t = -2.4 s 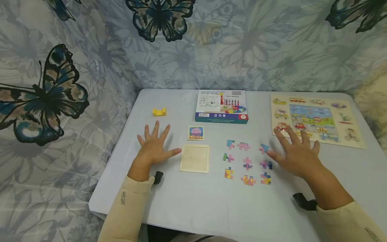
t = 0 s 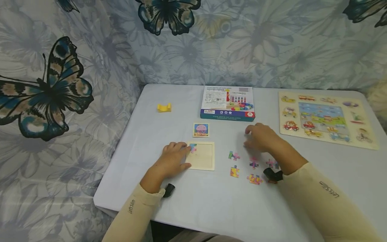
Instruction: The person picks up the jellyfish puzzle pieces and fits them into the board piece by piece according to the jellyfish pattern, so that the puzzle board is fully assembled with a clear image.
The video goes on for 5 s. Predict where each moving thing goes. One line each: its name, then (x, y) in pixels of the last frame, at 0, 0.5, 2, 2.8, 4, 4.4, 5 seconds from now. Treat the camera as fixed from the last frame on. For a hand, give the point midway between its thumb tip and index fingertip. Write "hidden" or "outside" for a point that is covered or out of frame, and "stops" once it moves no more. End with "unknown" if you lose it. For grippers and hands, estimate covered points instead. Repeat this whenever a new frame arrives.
pink and blue edge puzzle piece: hidden (241, 142) (200, 147) stops
light blue corner puzzle piece: (272, 147) (272, 147) (272, 147) (270, 147) (208, 147) stops
left hand: (196, 156) (198, 158) (198, 154) (204, 157) stops
right hand: (249, 140) (250, 144) (211, 144) (273, 150) (213, 148) (214, 147) (218, 146)

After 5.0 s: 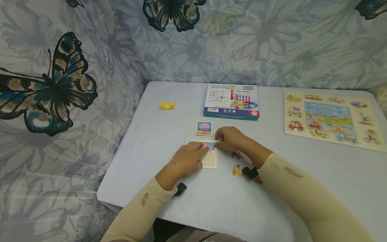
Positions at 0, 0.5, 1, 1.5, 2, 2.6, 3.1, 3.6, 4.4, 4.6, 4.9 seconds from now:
green and pink puzzle piece: (236, 155) (237, 155) (216, 152) (194, 151) (195, 151) (196, 152) (197, 152) (197, 152) hidden hidden hidden
pink and purple center puzzle piece: hidden hidden hidden hidden hidden hidden hidden (258, 161) (202, 153) stops
left hand: (210, 154) (204, 153) (195, 163) (195, 159) (196, 159) (196, 159) (197, 159) (201, 160) (202, 161) stops
right hand: (222, 144) (244, 157) (224, 150) (201, 151) (203, 149) (205, 149) (255, 156) (262, 162) (210, 152) stops

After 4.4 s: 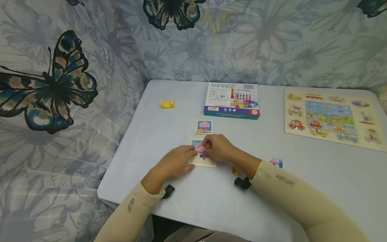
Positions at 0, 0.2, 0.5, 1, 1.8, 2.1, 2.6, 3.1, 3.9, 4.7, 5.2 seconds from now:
pink and dark blue puzzle piece: (276, 163) (276, 163) (276, 163) (276, 163) (277, 162) (277, 161) (274, 160) (213, 153) (210, 151) stops
left hand: (201, 160) (201, 160) (202, 161) (202, 162) (202, 161) (203, 160) (212, 150) stops
right hand: (209, 151) (207, 150) (208, 150) (208, 147) (244, 151) (278, 162) (279, 163) (219, 157) (213, 154) (220, 158) (244, 172)

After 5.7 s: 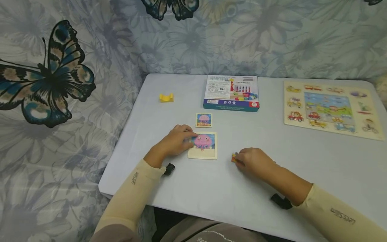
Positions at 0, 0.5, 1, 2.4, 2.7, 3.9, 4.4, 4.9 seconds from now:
yellow and orange corner puzzle piece: (235, 157) (201, 153) (193, 150) stops
orange and pink edge puzzle piece: (257, 168) (257, 168) (257, 168) (257, 168) (257, 168) (257, 168) (256, 168) (234, 158)
left hand: (201, 141) (200, 139) (200, 139) (200, 143) (201, 143) (201, 142) (201, 143) (202, 152)
right hand: (242, 163) (212, 154) (203, 155) (204, 158) (206, 159) (247, 155) (265, 172) (240, 162)

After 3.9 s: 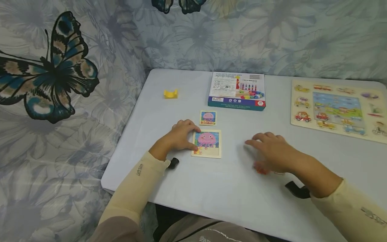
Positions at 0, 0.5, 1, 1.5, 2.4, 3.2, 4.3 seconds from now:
orange and pink edge puzzle piece: (261, 168) (261, 169) (238, 158) (204, 150) (206, 151) stops
yellow and purple corner puzzle piece: hidden hidden hidden hidden hidden (284, 170) (215, 151)
left hand: (205, 141) (205, 142) (206, 151) (205, 150) (208, 149) (216, 149) (216, 149)
right hand: (252, 156) (270, 173) (245, 162) (212, 155) (221, 160) (284, 175) (222, 154)

